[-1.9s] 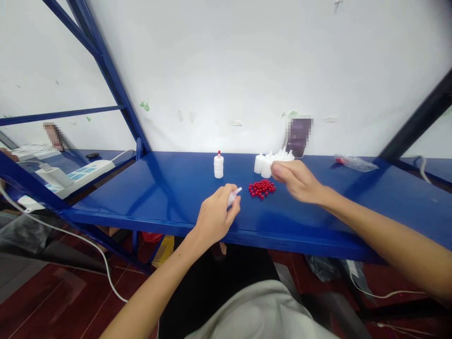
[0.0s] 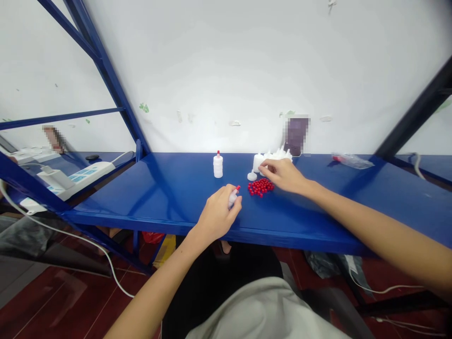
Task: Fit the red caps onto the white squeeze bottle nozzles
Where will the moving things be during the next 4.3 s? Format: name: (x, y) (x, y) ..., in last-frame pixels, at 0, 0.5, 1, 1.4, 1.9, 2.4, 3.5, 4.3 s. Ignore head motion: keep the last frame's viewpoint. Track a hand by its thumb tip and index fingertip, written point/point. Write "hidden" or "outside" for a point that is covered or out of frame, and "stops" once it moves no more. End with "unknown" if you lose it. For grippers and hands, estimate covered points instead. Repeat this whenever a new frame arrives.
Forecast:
stack of white nozzle lids: (232, 198) (240, 204) (235, 201) (237, 203) (230, 200) stops
white nozzle lid: hidden hidden hidden hidden (247, 177) (256, 167) (249, 172) (250, 169)
left hand: (240, 197)/(240, 196) (244, 207)/(245, 208) (242, 203)/(242, 197) (243, 204)/(242, 199) (239, 196)/(234, 188) (237, 195)/(237, 201) (240, 197)/(237, 202) (242, 201)/(241, 205)
right hand: (259, 169)/(260, 174) (247, 200)/(259, 208) (266, 196)/(270, 196) (264, 197)/(275, 197) (254, 173)/(253, 176) (253, 168)/(253, 164) (251, 175)/(250, 173) (238, 196)/(248, 201)

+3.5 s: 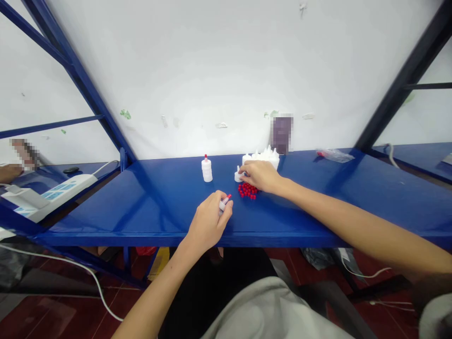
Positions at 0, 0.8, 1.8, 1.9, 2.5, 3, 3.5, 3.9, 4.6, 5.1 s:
stack of white nozzle lids: (223, 204) (225, 206) (222, 204) (224, 205) (220, 205) (222, 201) (226, 204) (224, 202) (225, 204) (216, 196)
left hand: (232, 201)/(229, 207) (234, 205)/(233, 210) (228, 204)/(229, 208) (230, 204)/(230, 207) (219, 202)/(222, 219) (230, 202)/(230, 191) (231, 203)/(235, 190) (230, 203)/(234, 194) (232, 203)/(233, 193) (222, 199)/(221, 183)
right hand: (242, 177)/(241, 175) (229, 201)/(240, 205) (238, 196)/(237, 194) (234, 196)/(236, 197) (247, 160)/(247, 159) (232, 198)/(232, 195) (236, 188)/(244, 195) (238, 188)/(230, 192) (237, 195)/(237, 195) (244, 158)/(244, 159)

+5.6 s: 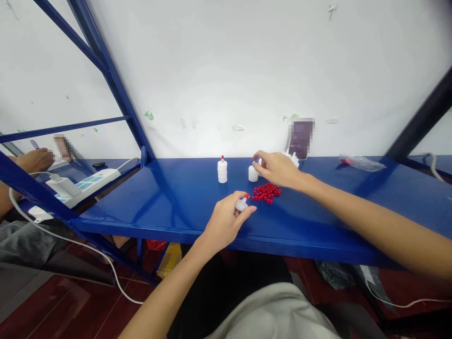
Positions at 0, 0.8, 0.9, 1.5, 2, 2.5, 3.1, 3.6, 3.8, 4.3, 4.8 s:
white nozzle lid: hidden hidden hidden hidden (249, 193) (248, 188) (253, 162) stops
small red cap: hidden hidden hidden hidden hidden (220, 203) (220, 203) (220, 203) (220, 203) (218, 201) (255, 192)
left hand: (256, 207)/(250, 200) (250, 204)/(248, 204) (251, 205)/(248, 204) (254, 208)/(247, 204) (251, 204)/(241, 189) (228, 200)/(227, 194) (225, 202)/(226, 205) (208, 200)/(208, 204) (211, 196)/(211, 198) (224, 201)/(224, 201) (253, 193)/(255, 192)
right hand: (253, 165)/(253, 163) (251, 190)/(252, 193) (251, 193)/(251, 195) (246, 190)/(249, 197) (254, 172)/(255, 179) (252, 186)/(250, 186) (258, 157)/(258, 158) (250, 204)/(247, 202) (250, 205)/(250, 207) (254, 195)/(248, 197) (279, 189)/(274, 191)

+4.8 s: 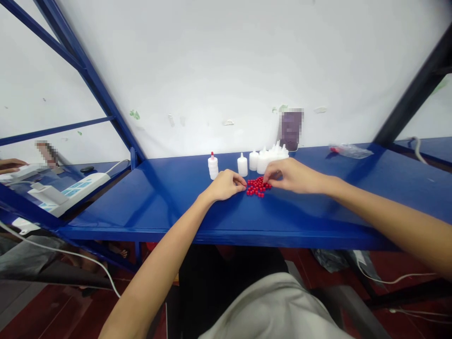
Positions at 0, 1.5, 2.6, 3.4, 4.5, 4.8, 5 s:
stack of white nozzle lids with red tip: (213, 167) (225, 203) (226, 202) (221, 196) (223, 198) stops
left hand: (245, 187)/(247, 187) (233, 205)/(232, 205) (234, 204)/(231, 194) (230, 196)/(228, 193) (234, 200)/(230, 192) (237, 202)/(232, 196) (238, 204)/(236, 195)
right hand: (270, 182)/(265, 185) (235, 206)/(239, 200) (266, 194)/(271, 193) (237, 175)/(241, 176) (264, 187)/(271, 188) (271, 195)/(274, 195) (261, 191)/(265, 192)

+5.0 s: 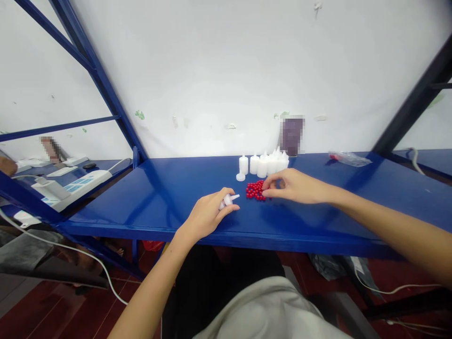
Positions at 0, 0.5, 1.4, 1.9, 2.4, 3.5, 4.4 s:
white nozzle lid: hidden (240, 168) (225, 182) (234, 166) (242, 169) (242, 168) (241, 174)
left hand: (237, 206)/(235, 198) (235, 201)/(228, 201) (229, 199)/(224, 206) stops
right hand: (260, 195)/(264, 196) (244, 164)/(245, 168) (229, 182)/(223, 175) (237, 165)/(230, 166) (248, 166)/(243, 166) (245, 168)/(237, 164) (243, 175)/(238, 173)

